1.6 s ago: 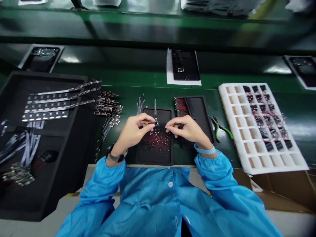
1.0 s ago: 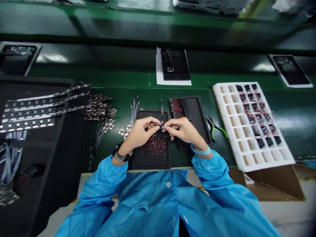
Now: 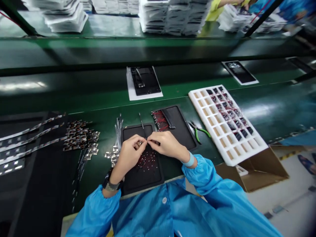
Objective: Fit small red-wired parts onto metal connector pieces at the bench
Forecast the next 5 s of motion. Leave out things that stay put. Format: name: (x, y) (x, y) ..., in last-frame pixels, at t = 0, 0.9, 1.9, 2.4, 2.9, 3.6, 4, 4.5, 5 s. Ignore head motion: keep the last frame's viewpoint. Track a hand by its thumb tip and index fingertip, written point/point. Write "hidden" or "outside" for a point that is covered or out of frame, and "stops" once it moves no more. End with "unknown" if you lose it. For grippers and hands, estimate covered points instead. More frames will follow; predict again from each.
metal connector board with ribbon cable: (145, 132) (147, 136) (148, 141) (147, 141) (118, 122) (124, 133) (132, 133) (132, 134) (133, 136)
small red-wired part: hidden hidden hidden hidden hidden (133, 149) (144, 142) (142, 148) (141, 148)
left hand: (147, 142)/(147, 145) (146, 140)/(142, 138) (147, 144)/(143, 143) (148, 145)/(142, 143) (117, 136)/(112, 134) (120, 134)/(119, 129) (126, 135)/(126, 130) (127, 135)/(127, 129) (128, 136)/(128, 130)
right hand: (150, 142)/(148, 143) (149, 143)/(150, 144) (147, 148)/(150, 148) (146, 149)/(150, 148) (138, 154)/(137, 149) (135, 151)/(138, 150) (145, 141)/(151, 139) (142, 147)/(143, 143) (142, 149)/(144, 145)

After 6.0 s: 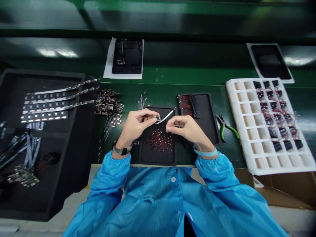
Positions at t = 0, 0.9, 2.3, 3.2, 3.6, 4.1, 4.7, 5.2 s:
metal connector board with ribbon cable: (162, 120) (166, 121) (164, 125) (197, 74) (247, 62) (221, 68) stops
left hand: (158, 120)/(159, 116) (162, 128)/(164, 126) (163, 132)/(164, 131) (222, 66)/(227, 65) (280, 59)/(276, 58) (246, 58)/(233, 59) (123, 131)/(121, 126) (132, 138)/(130, 131)
right hand: (166, 131)/(167, 129) (166, 130)/(167, 132) (164, 134)/(165, 135) (201, 110)/(200, 112) (200, 109)/(199, 110) (199, 110)/(198, 109) (203, 113)/(205, 110) (198, 115)/(196, 115)

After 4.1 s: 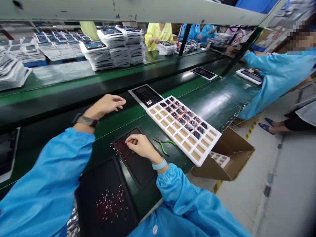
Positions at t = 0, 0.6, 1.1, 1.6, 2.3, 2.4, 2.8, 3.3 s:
metal connector board with ribbon cable: hidden hidden hidden (65, 226) (69, 208) (68, 207) (84, 177) (93, 176)
small red-wired part: hidden hidden (129, 150) (107, 168) (92, 184) (92, 185) (93, 184) (96, 183)
left hand: (128, 103)/(126, 104) outside (63, 236)/(60, 227) (69, 227)/(68, 225) (69, 218)/(68, 213) (66, 216)/(66, 212) (81, 190)/(81, 187) (90, 185)/(91, 182)
right hand: (127, 146)/(126, 146) (133, 146)/(134, 141) (132, 149)/(132, 148) (106, 164)/(109, 165) (93, 185)/(96, 184) (93, 185)/(96, 185) (95, 184)/(98, 185) (98, 183)/(98, 187)

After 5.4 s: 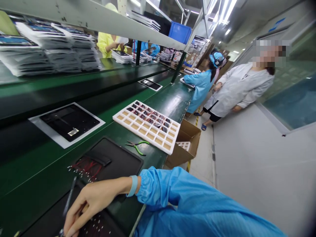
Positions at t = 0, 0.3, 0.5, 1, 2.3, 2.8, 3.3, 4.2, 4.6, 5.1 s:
metal connector board with ribbon cable: (66, 214) (68, 223) (67, 220) (58, 217) outside outside outside outside outside (17, 235)
small red-wired part: hidden (67, 236) (66, 233) (55, 234) hidden hidden hidden hidden hidden hidden
small red-wired part: hidden hidden hidden hidden outside (51, 232) outside (57, 221) (61, 209) (54, 214)
right hand: outside outside/(70, 236) outside/(67, 235) outside/(61, 232) outside (43, 234)/(55, 221) outside/(53, 230) (53, 223)/(64, 210) (57, 212)/(68, 198) (47, 218)/(59, 211)

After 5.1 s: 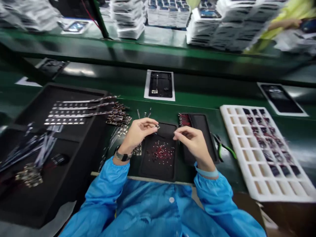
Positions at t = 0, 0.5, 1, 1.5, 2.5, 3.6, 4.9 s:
metal connector board with ribbon cable: (161, 126) (163, 142) (162, 146) (152, 149) (144, 124) (243, 95) (243, 95)
small red-wired part: (174, 134) (168, 140) (166, 144) (164, 147) hidden hidden hidden
left hand: (158, 129)/(157, 124) (164, 138)/(167, 136) (164, 142)/(168, 143) (165, 145)/(164, 146) (162, 133)/(162, 126) (261, 101)/(254, 100) (128, 153)/(128, 149)
right hand: (174, 133)/(174, 135) (168, 141)/(168, 143) (167, 145)/(167, 148) (166, 149)/(165, 149) (206, 133)/(202, 133) (201, 133)/(203, 135) (194, 129)/(193, 129)

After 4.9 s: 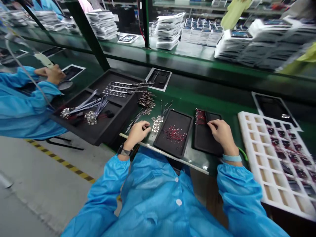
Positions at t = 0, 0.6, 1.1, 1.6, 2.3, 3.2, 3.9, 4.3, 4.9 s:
metal connector board with ribbon cable: hidden (161, 118) (172, 102) (183, 109) (187, 116) (186, 118) stops
small red-wired part: (205, 122) (193, 119) (188, 115) (186, 112) (185, 120) stops
left hand: (150, 128)/(150, 125) (160, 121)/(160, 121) (173, 109)/(171, 110) (181, 112)/(180, 112) (187, 117)/(184, 119) (184, 119)/(183, 121) stops
right hand: (209, 124)/(208, 126) (196, 118)/(193, 119) (188, 114)/(187, 117) (188, 115)/(186, 118) (185, 120)/(185, 124) stops

